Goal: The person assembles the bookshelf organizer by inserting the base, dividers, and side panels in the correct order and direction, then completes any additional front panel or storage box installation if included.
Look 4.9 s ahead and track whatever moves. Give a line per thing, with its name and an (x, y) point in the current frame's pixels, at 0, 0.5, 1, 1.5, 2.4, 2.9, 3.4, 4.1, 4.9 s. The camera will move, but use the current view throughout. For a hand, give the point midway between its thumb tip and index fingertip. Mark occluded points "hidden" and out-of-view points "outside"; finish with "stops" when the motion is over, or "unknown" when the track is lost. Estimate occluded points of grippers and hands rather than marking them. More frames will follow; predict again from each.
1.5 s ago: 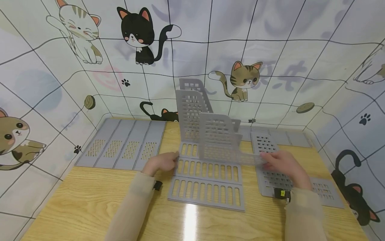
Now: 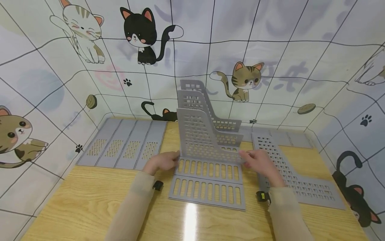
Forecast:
gray slotted organizer base with two attached dividers: (209, 163) (209, 163) (209, 163) (209, 159) (204, 155) (211, 156) stops
gray perforated L-shaped divider: (202, 139) (198, 139) (198, 135) (195, 135) (198, 129) stops
gray perforated L-shaped divider: (283, 171) (283, 171) (283, 171) (283, 171) (283, 171) (274, 169) (278, 165) (271, 151) (259, 158)
right hand: (244, 158) (244, 157) (243, 158) (241, 156) (245, 154) (286, 172) (290, 164) (283, 154) (268, 162)

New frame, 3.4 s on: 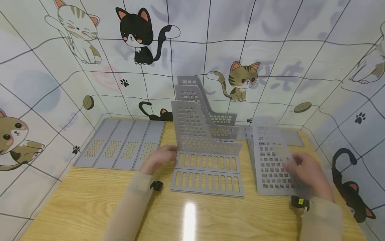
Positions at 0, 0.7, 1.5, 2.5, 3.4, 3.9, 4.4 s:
gray perforated L-shaped divider: (274, 163) (268, 150) (256, 158) (241, 153) (218, 149) (200, 151) (198, 148)
right hand: (287, 163) (280, 153) (265, 161) (283, 165) (262, 168) (250, 169) (248, 168)

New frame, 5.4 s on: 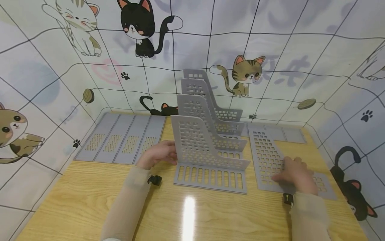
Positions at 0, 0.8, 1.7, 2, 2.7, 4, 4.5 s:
gray perforated L-shaped divider: (271, 165) (281, 154) (277, 171) (280, 176) (232, 172) (196, 169) (195, 169)
left hand: (185, 148) (185, 148) (185, 151) (181, 156) (179, 158) (183, 161) (184, 158)
right hand: (282, 172) (290, 159) (288, 181) (284, 184) (243, 183) (239, 190) (241, 190)

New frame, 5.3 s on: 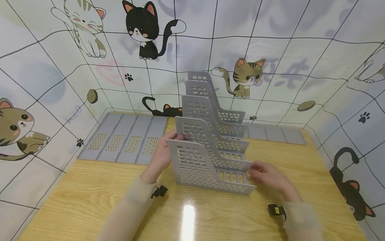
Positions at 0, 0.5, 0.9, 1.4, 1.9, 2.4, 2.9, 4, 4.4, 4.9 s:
gray slotted organizer base with two attached dividers: (214, 153) (214, 152) (215, 150) (226, 142) (246, 142) (261, 145) (264, 145) (265, 139) (265, 137) (269, 134)
gray perforated L-shaped divider: (203, 116) (200, 116) (195, 121) (204, 127) (224, 130) (236, 135) (237, 137) (234, 140) (234, 142) (237, 139)
gray perforated L-shaped divider: (200, 137) (193, 137) (191, 140) (201, 146) (222, 152) (236, 157) (237, 159) (237, 162) (240, 162) (241, 160)
gray perforated L-shaped divider: (198, 169) (190, 168) (186, 167) (197, 172) (219, 177) (234, 184) (237, 186) (242, 189) (252, 187) (253, 186)
large gray grooved panel with mesh patches: (125, 137) (125, 137) (125, 137) (125, 137) (125, 137) (125, 137) (124, 137) (145, 160) (148, 161) (152, 160)
left hand: (189, 135) (181, 134) (171, 131) (176, 135) (176, 137) (170, 143) (146, 142) (168, 155) (173, 156) (177, 151)
right hand: (250, 171) (249, 167) (243, 161) (261, 152) (285, 149) (300, 152) (305, 151) (293, 140) (283, 132) (288, 130)

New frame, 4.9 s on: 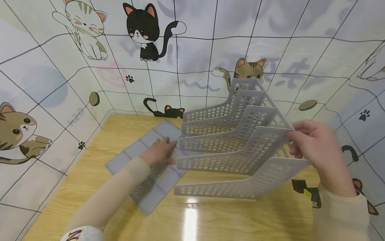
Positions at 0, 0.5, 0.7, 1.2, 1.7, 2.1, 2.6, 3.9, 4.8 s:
gray slotted organizer base with two attached dividers: (271, 135) (276, 137) (278, 136) (278, 133) stops
gray perforated L-shaped divider: (238, 140) (241, 137) (246, 136) stops
gray perforated L-shaped divider: (242, 161) (247, 160) (249, 159) (252, 156) stops
gray perforated L-shaped divider: (254, 187) (259, 188) (259, 184) (262, 179) (261, 179) (265, 174) (268, 176) (265, 176) (263, 179)
large gray grooved panel with mesh patches: (154, 161) (164, 157) (164, 156) (168, 150) (168, 150) (168, 148) stops
left hand: (178, 151) (183, 144) (184, 142) (185, 138) (180, 158) (180, 160) (179, 160) (179, 161) (197, 160)
right hand: (289, 130) (302, 135) (304, 135) (297, 128) (282, 149) (229, 172) (232, 176) (237, 180) (314, 137)

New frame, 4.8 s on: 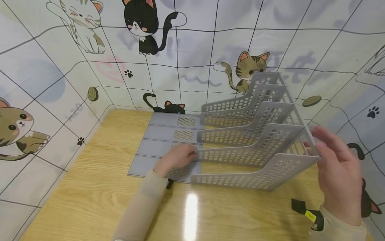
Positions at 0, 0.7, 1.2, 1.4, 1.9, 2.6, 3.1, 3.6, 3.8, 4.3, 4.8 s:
left hand: (197, 157) (196, 157) (196, 158) (195, 158) (199, 135) (199, 140) (199, 140) (197, 131) (200, 121) (203, 124) (201, 126)

